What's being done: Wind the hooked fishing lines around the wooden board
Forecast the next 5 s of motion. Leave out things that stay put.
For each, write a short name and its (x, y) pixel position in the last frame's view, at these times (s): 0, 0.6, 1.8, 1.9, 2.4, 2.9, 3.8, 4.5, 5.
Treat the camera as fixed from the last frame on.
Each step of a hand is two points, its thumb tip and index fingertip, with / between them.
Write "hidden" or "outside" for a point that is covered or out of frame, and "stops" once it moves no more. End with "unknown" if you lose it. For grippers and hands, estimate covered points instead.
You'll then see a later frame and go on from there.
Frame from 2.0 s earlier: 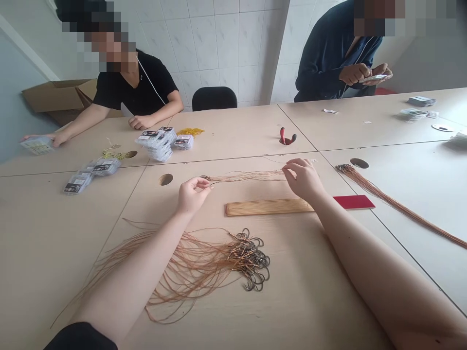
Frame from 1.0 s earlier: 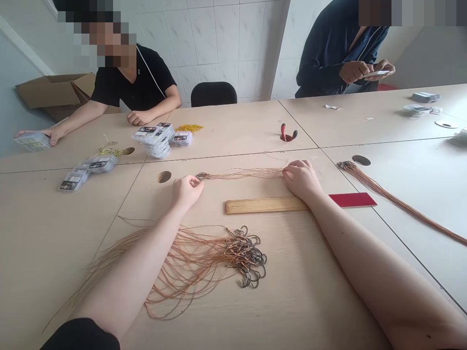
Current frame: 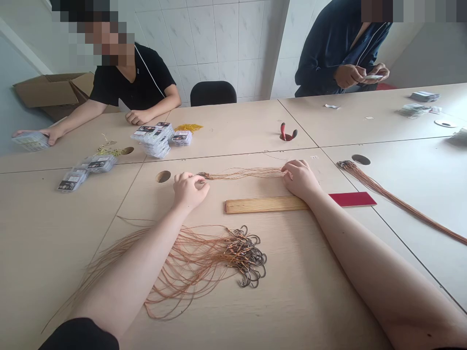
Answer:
single hooked fishing line: hidden hidden hidden hidden hidden hidden (245, 234) (242, 224) (235, 207)
left hand: (206, 183)/(204, 182) (209, 186)/(205, 179) (207, 184)/(203, 176) (207, 184)/(203, 176) (207, 184)/(203, 176) (213, 185)/(214, 178) (243, 238)/(247, 242) (241, 225)/(243, 226) (234, 210)/(234, 211)
right hand: (289, 175)/(281, 173) (287, 176)/(281, 175) (286, 174)/(279, 171) (285, 174)/(279, 171) (285, 174)/(279, 171) (286, 174)/(279, 172) (286, 174)/(280, 173) (289, 170)/(282, 162) (247, 200)/(249, 216)

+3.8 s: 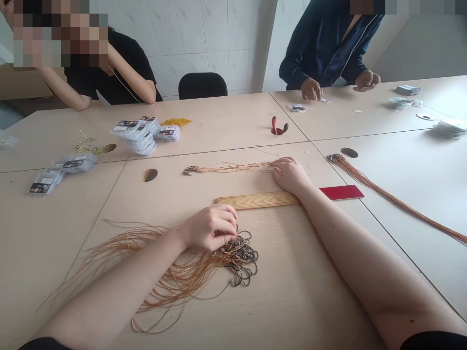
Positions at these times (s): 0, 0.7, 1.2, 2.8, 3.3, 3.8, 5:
single hooked fishing line: (235, 233) (232, 223) (225, 206) hidden (356, 149) (305, 184) (234, 202)
left hand: (233, 238)/(238, 242) (231, 225)/(233, 226) (223, 209)/(223, 210) unknown
right hand: (277, 170)/(271, 169) (280, 165)/(272, 158) (237, 198)/(240, 215) unknown

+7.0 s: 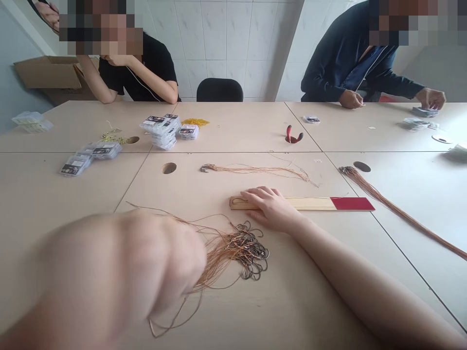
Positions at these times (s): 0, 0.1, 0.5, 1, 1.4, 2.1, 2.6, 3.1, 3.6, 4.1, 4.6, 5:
single hooked fishing line: (242, 201) (242, 200) (239, 199) (237, 198) (237, 195) stops

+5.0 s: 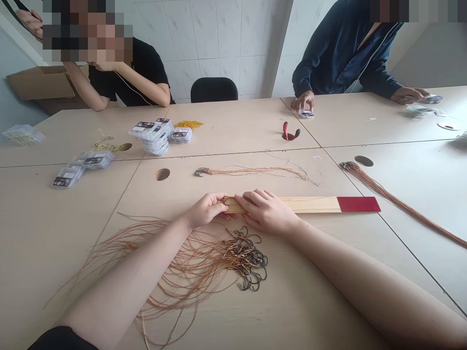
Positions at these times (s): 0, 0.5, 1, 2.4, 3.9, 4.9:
wooden board with red end: (300, 204) (301, 205) (302, 207) (301, 204) (302, 204) (310, 200)

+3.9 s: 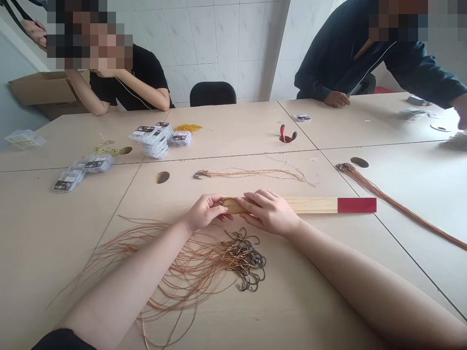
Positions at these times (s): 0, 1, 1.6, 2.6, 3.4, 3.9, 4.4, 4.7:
wooden board with red end: (298, 205) (306, 201) (305, 195) (297, 203) (309, 213) (299, 206) stops
left hand: (230, 209)/(236, 204) (230, 210)/(238, 204) (232, 219)/(241, 203) (232, 210)/(234, 208) (227, 210)/(231, 211) (230, 208)/(233, 203) stops
right hand: (245, 215)/(239, 199) (249, 213)/(240, 200) (256, 213)/(244, 207) (248, 216)/(239, 200) (247, 218)/(242, 212) (245, 214)/(238, 198) stops

